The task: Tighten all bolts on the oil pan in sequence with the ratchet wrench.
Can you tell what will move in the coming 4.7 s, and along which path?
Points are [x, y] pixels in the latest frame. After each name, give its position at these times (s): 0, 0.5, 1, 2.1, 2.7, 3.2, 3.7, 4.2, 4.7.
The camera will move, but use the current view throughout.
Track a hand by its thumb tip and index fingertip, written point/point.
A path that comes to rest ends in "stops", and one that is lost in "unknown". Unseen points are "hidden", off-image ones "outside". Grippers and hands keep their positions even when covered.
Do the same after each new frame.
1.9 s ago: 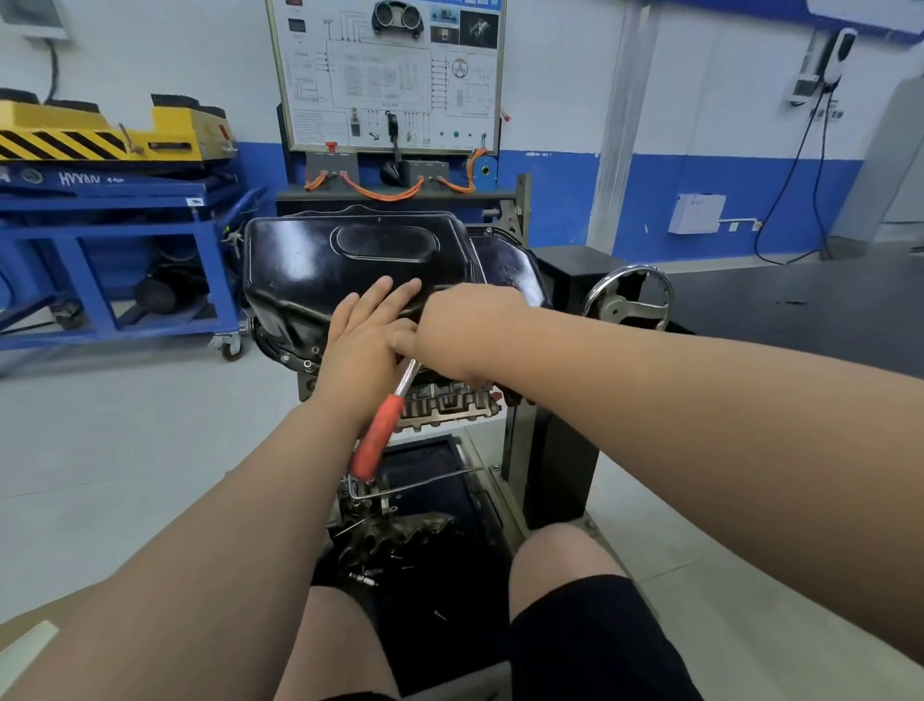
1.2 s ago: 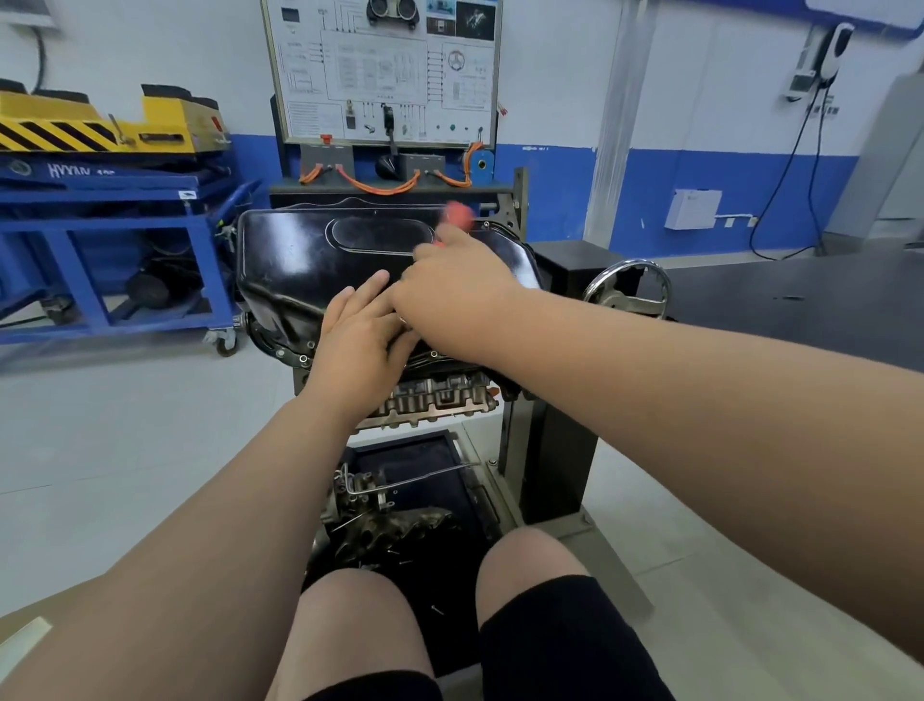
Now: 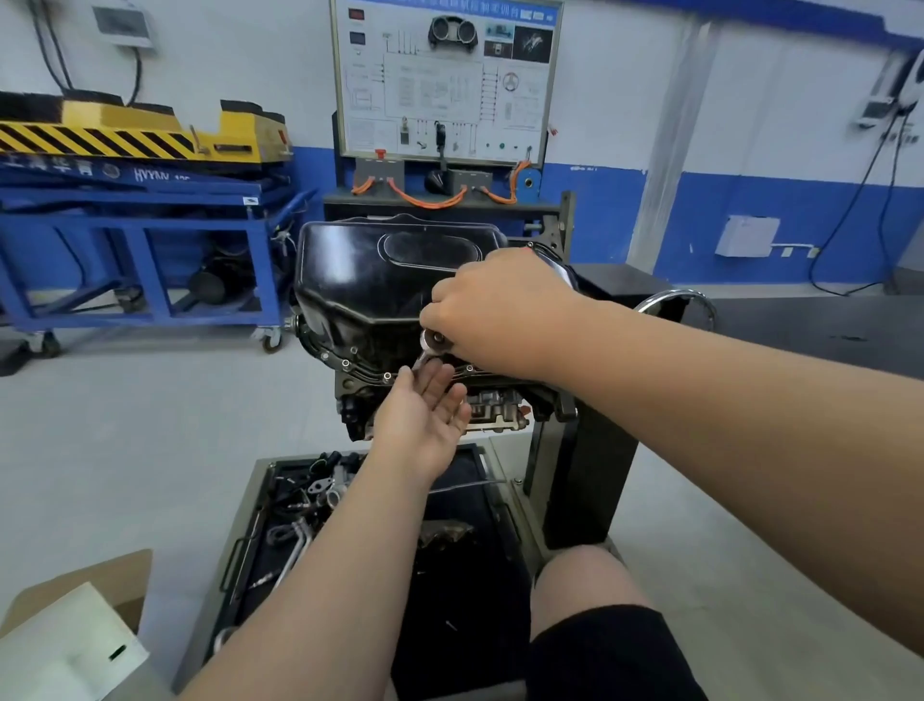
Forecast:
red-handled ratchet wrench: [474, 315] [483, 346] [486, 349] [445, 290] [403, 262] [398, 263] [383, 266] [433, 278] [429, 275]
left hand: [406, 368]/[445, 364] [408, 377]/[439, 375] [406, 376]/[438, 375] [416, 323]/[418, 324] [403, 327]/[390, 347] [397, 330]/[370, 351] [383, 335]/[388, 339] [397, 336]/[391, 338] [400, 335]/[398, 338]
right hand: [437, 325]/[442, 324] [446, 370]/[432, 365] [452, 383]/[433, 373] [399, 298]/[417, 296] [385, 295]/[387, 301] [379, 298]/[378, 302] [370, 304]/[372, 307] [384, 301]/[397, 307] [394, 309]/[398, 308]

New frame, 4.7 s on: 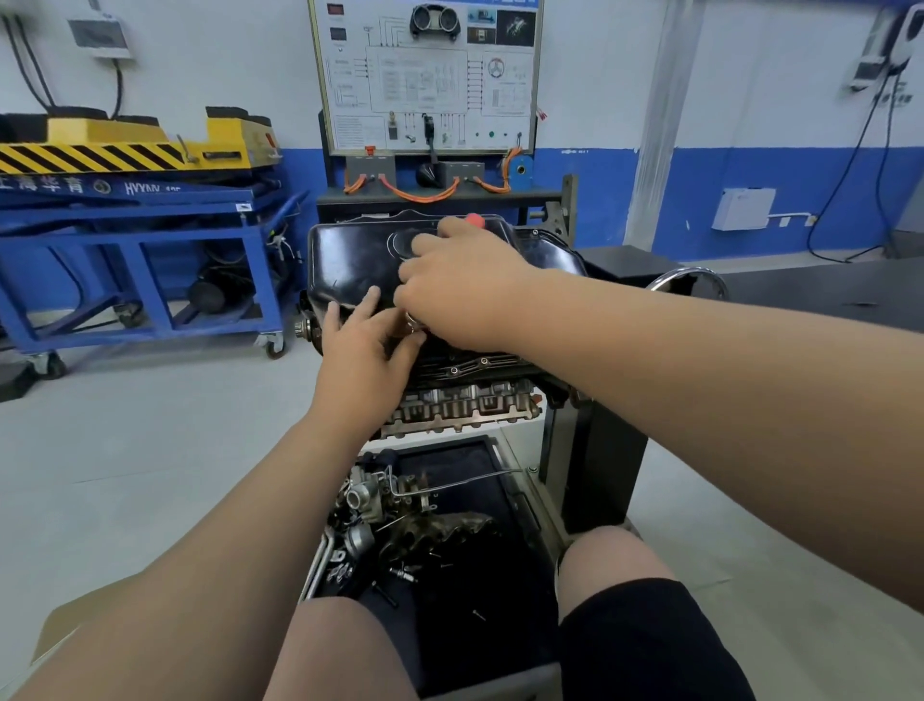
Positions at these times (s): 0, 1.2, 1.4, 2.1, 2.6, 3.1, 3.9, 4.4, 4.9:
red-handled ratchet wrench: [443, 270] [419, 266] [441, 384] [393, 401] [455, 337] [454, 311] [449, 286] [439, 331] [442, 331]
left hand: [417, 333]/[415, 336] [410, 336]/[410, 339] [389, 342]/[411, 338] [389, 344]/[405, 341] [412, 350]/[420, 347] [400, 350]/[405, 352] [407, 345]/[404, 363] [396, 349]/[400, 357] [398, 346]/[397, 363]
right hand: [412, 307]/[414, 306] [401, 301]/[413, 313] [384, 315]/[420, 316] [377, 320]/[423, 327] [399, 329]/[425, 328] [399, 324]/[390, 316] [402, 315]/[407, 323] [392, 328]/[420, 333] [395, 325]/[417, 335]

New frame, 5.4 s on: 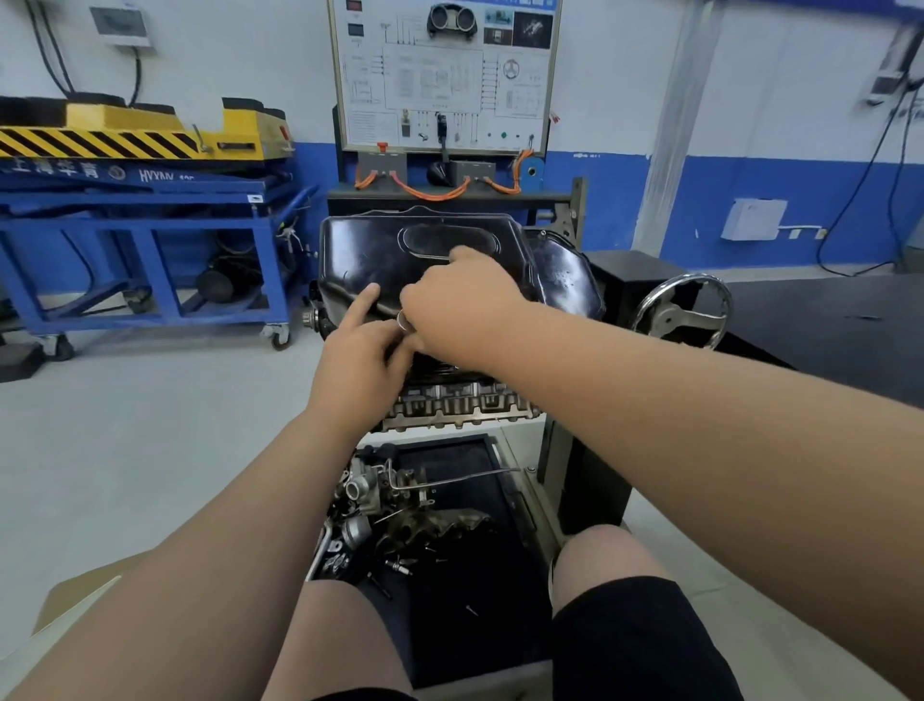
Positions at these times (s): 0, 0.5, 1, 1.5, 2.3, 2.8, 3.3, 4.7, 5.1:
red-handled ratchet wrench: [450, 321] [413, 398] [450, 279] [443, 280] [437, 277] [415, 261] [399, 279] [374, 378] [396, 356]
left hand: [406, 342]/[406, 360] [392, 354]/[400, 370] [409, 350]/[409, 361] [408, 343]/[411, 363] [413, 355]/[402, 361] [368, 309]/[362, 326] [350, 316]/[352, 335] [336, 334]/[348, 336] [332, 328]/[342, 330]
right hand: [407, 318]/[419, 319] [392, 334]/[420, 341] [412, 311]/[416, 314] [411, 317]/[426, 324] [414, 315]/[419, 322] [377, 266]/[392, 281] [355, 271]/[362, 286] [334, 295]/[367, 311] [330, 304]/[360, 314]

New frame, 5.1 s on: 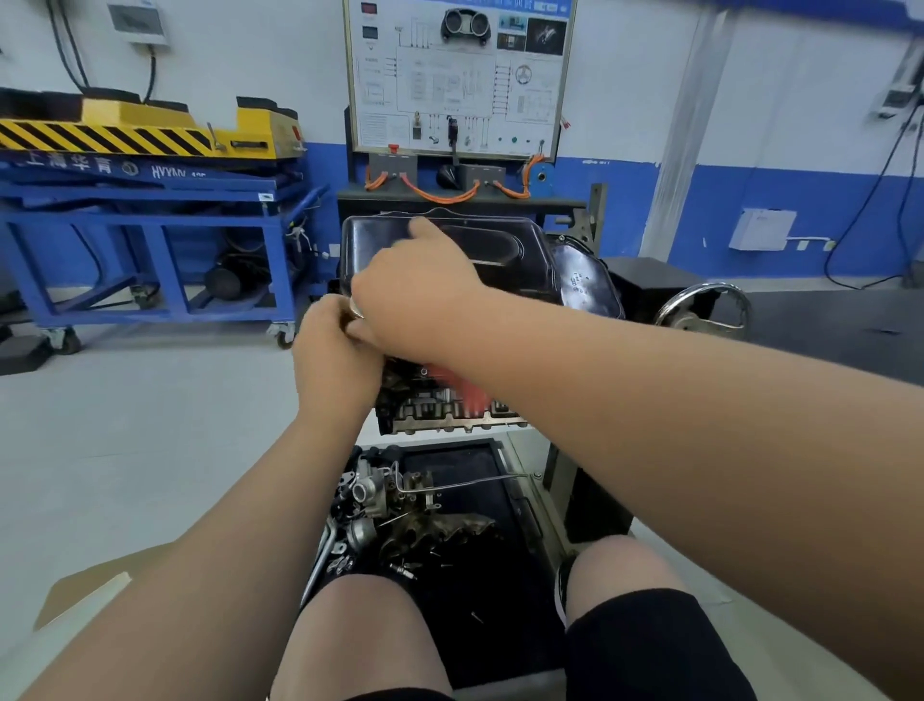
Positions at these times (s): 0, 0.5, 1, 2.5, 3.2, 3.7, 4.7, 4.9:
red-handled ratchet wrench: [420, 358] [401, 377] [436, 354] [411, 263] [424, 265] [406, 296] [385, 381] [432, 304]
left hand: [355, 328]/[366, 331] [360, 334]/[382, 341] [377, 325]/[384, 329] [377, 316]/[366, 335] [381, 314]/[381, 332] [369, 319]/[362, 346] [344, 341]/[358, 353] [351, 334]/[358, 357]
right hand: [357, 304]/[388, 315] [367, 303]/[400, 302] [379, 302]/[411, 295] [375, 288]/[378, 295] [379, 275]/[374, 274] [360, 295]/[383, 292] [373, 293]/[370, 300] [381, 295]/[364, 301]

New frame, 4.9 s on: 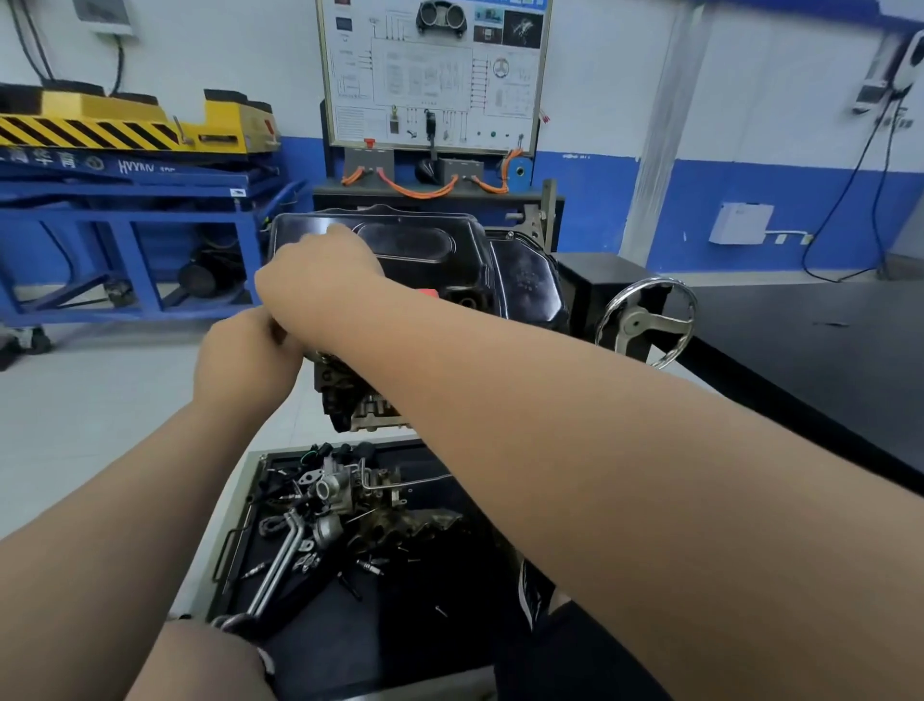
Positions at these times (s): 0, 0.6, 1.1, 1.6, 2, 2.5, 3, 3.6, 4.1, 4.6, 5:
red-handled ratchet wrench: [354, 302] [304, 373] [338, 343] [346, 343] [327, 300] [317, 362] [322, 364] [323, 250] [339, 266] [324, 303] [337, 280]
left hand: [275, 332]/[276, 356] [279, 328]/[278, 343] [282, 316]/[280, 333] [297, 324]/[288, 340] [290, 317]/[284, 316] [274, 320]/[289, 329] [280, 315]/[292, 339] [306, 312]/[305, 324] [299, 313]/[298, 327] [279, 328]/[283, 340] [280, 317]/[277, 342]
right hand: [293, 293]/[277, 300] [273, 293]/[292, 297] [275, 288]/[287, 288] [284, 297]/[307, 292] [280, 295]/[295, 301] [281, 295]/[304, 289] [288, 301]/[310, 285] [299, 265]/[293, 273] [290, 282]/[297, 290] [277, 298]/[295, 302] [277, 285]/[280, 296]

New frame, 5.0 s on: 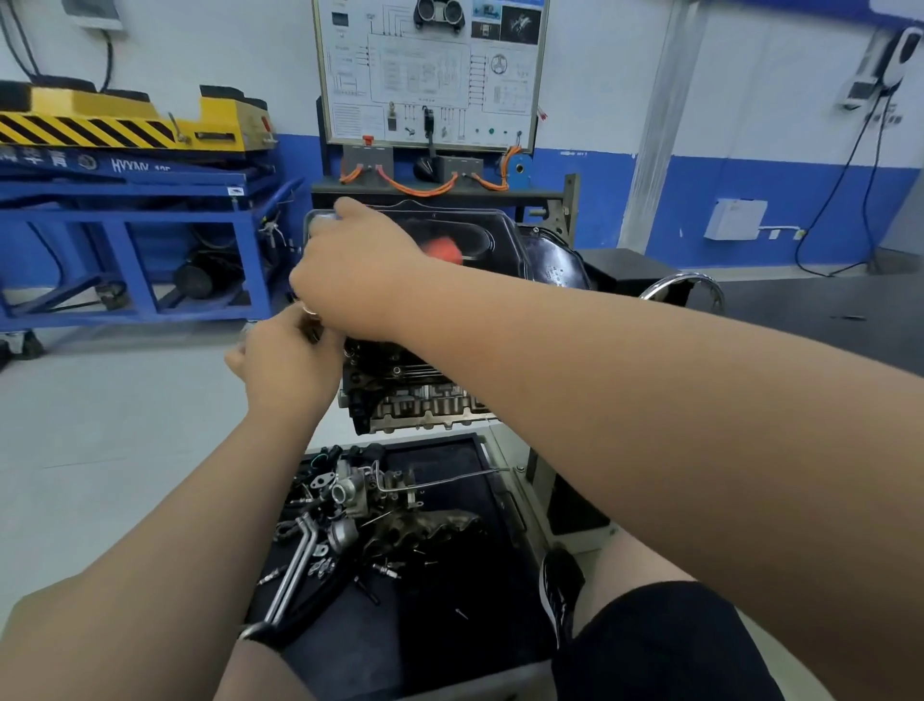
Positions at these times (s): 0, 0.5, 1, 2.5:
red-handled ratchet wrench: [380, 279] [387, 297] [391, 265] outside
left hand: [318, 318]/[318, 344] [339, 317]/[341, 337] [337, 289]/[335, 314] outside
right hand: [323, 285]/[323, 296] [342, 300]/[347, 280] [328, 268]/[373, 279] outside

